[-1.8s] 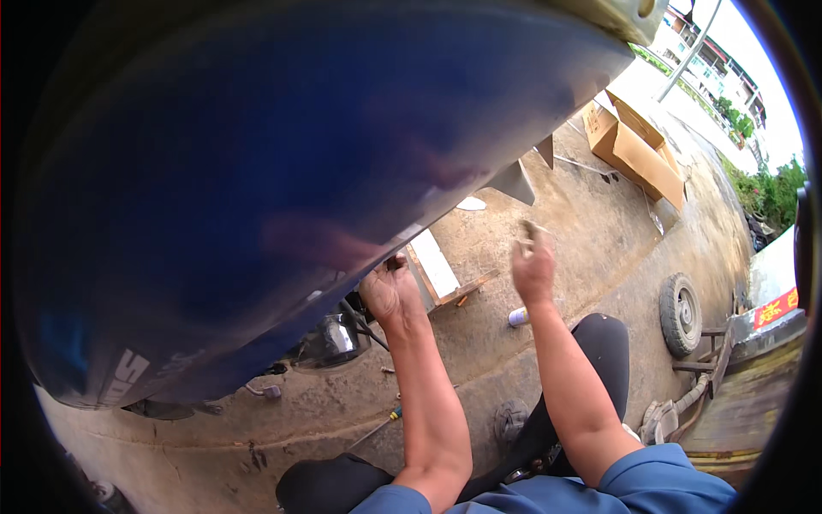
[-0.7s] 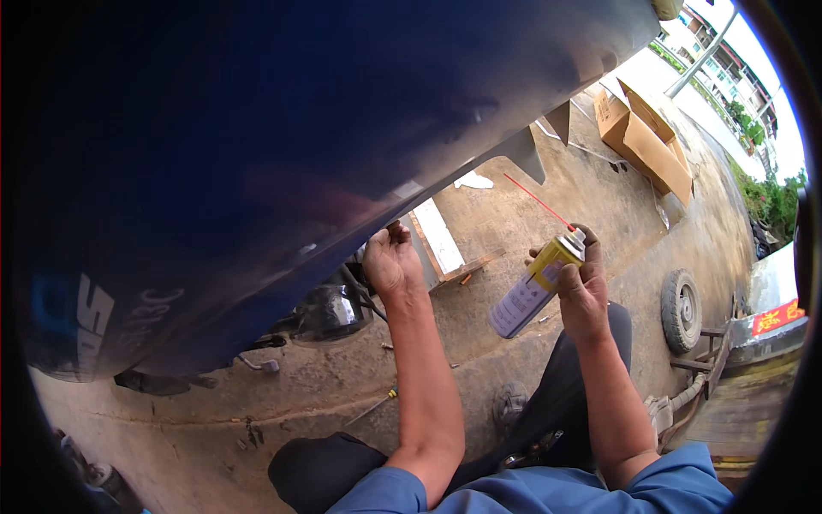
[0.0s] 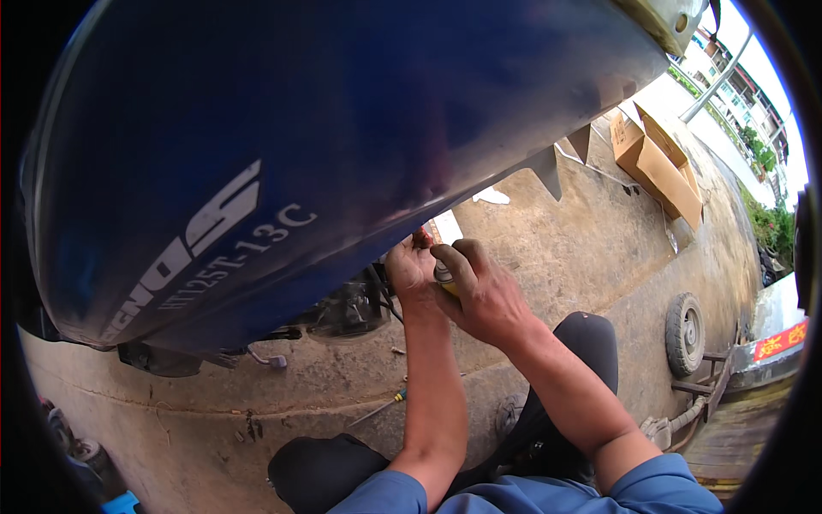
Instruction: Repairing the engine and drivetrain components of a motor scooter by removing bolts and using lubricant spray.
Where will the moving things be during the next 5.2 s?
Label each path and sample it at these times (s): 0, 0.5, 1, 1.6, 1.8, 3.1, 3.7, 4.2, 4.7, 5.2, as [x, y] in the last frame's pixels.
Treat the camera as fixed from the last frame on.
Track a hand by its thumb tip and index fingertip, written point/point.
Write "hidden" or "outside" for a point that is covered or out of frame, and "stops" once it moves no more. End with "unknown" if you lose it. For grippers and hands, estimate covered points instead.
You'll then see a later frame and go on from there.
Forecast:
yellow and white lubricant spray can with red straw: [447, 276] [457, 275] [560, 279] [549, 295] stops
dusty black inner mudguard: hidden hidden hidden hidden hidden [378, 203] [381, 197] [372, 212] [336, 205] [327, 211]
left hand: [407, 229]/[412, 224] [406, 230]/[411, 221] [409, 233]/[410, 220] [400, 239]/[404, 226] [396, 243]/[399, 227] [375, 270]/[375, 243] [387, 248]/[368, 197] [368, 261]/[374, 225] [414, 224]/[414, 198] [393, 224]/[394, 212]
right hand: [441, 293]/[441, 250] [448, 291]/[450, 248] [559, 266]/[581, 241] [554, 283]/[573, 265] [485, 238]/[486, 227] [379, 234]/[381, 234] [379, 233]/[378, 230] [375, 235]/[375, 228] [378, 229]/[379, 230] [408, 225]/[400, 220]

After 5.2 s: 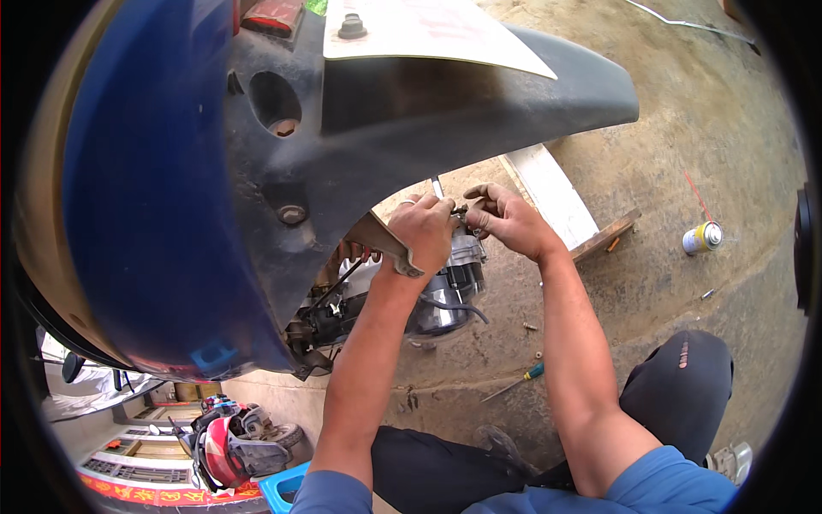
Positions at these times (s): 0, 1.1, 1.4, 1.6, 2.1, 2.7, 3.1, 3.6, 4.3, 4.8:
right hand: [467, 216]/[465, 208] [462, 196]/[472, 209] [459, 199]/[469, 213] stops

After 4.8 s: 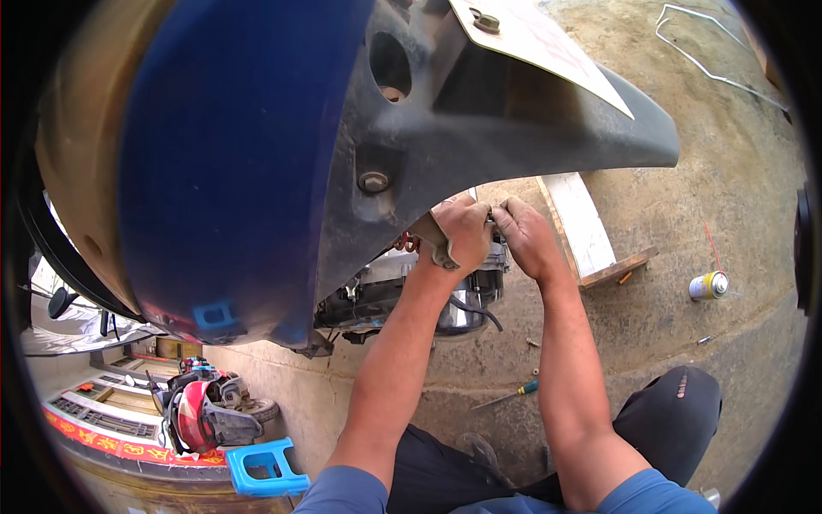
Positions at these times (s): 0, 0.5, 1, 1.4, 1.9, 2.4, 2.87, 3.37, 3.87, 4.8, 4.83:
dusty black inner mudguard: [429, 233] [427, 231] [413, 223] [415, 223] [435, 213] stops
left hand: [487, 224]/[485, 212] [487, 225]/[484, 215] [486, 228]/[479, 210] [482, 251]/[476, 222] [490, 395]/[493, 369] [484, 414]/[490, 393] [434, 343]/[431, 331] [388, 290]/[361, 264] [416, 290]/[381, 267] [359, 320]/[334, 286] [359, 320]/[334, 287]
right hand: [494, 208]/[496, 215] [493, 211]/[496, 222] [524, 203]/[518, 217] [515, 219]/[510, 220] [494, 213]/[502, 215] [498, 205]/[510, 214] [492, 199]/[504, 215] [498, 203]/[508, 220] [501, 208]/[509, 218] [381, 301]/[366, 288] [378, 300]/[362, 287]

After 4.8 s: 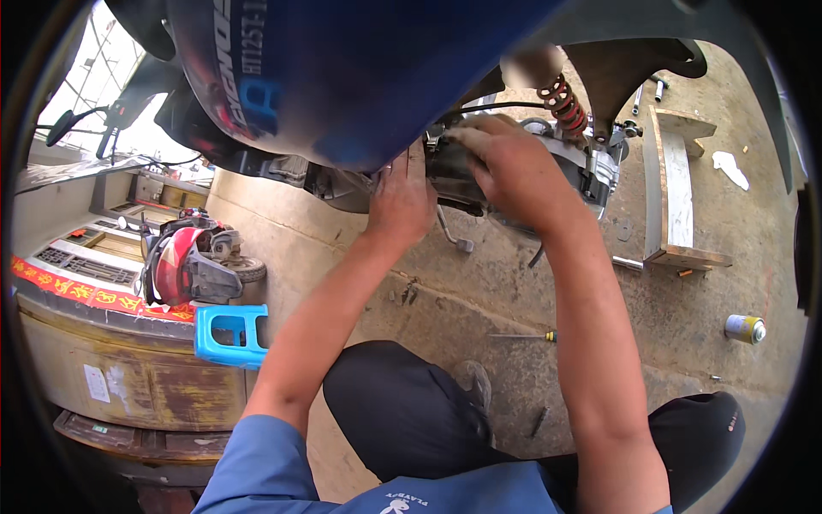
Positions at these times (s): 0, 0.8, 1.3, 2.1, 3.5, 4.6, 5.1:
left hand: [421, 182]/[409, 131] [420, 172]/[420, 137] [426, 176]/[422, 138] [422, 182]/[416, 150] [431, 226]/[412, 188] [423, 207]/[390, 179] [432, 225]/[415, 198]
right hand: [475, 157]/[460, 134] [464, 145]/[450, 125] [445, 141]/[432, 118] [438, 145]/[446, 129] [455, 127]/[447, 121] [465, 247]/[454, 232] [371, 182]/[373, 174]

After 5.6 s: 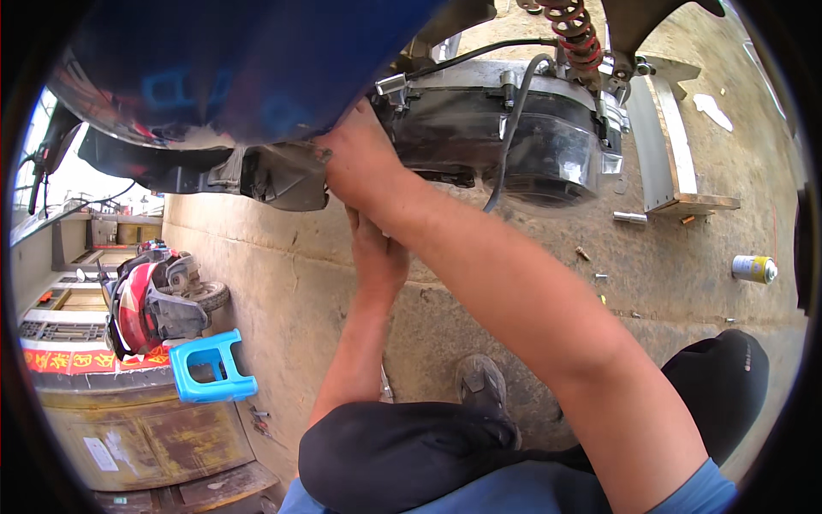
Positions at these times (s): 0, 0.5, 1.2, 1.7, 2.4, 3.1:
left hand: [404, 218]/[386, 187] [384, 197]/[350, 164] [389, 180]/[347, 144] [464, 284]/[449, 258] [498, 299]/[494, 301] [404, 417]/[409, 421]
right hand: [316, 150]/[310, 135] [384, 160]/[374, 130] [384, 194]/[380, 169] [412, 300]/[411, 287] [561, 320]/[561, 313] [462, 328]/[463, 323]

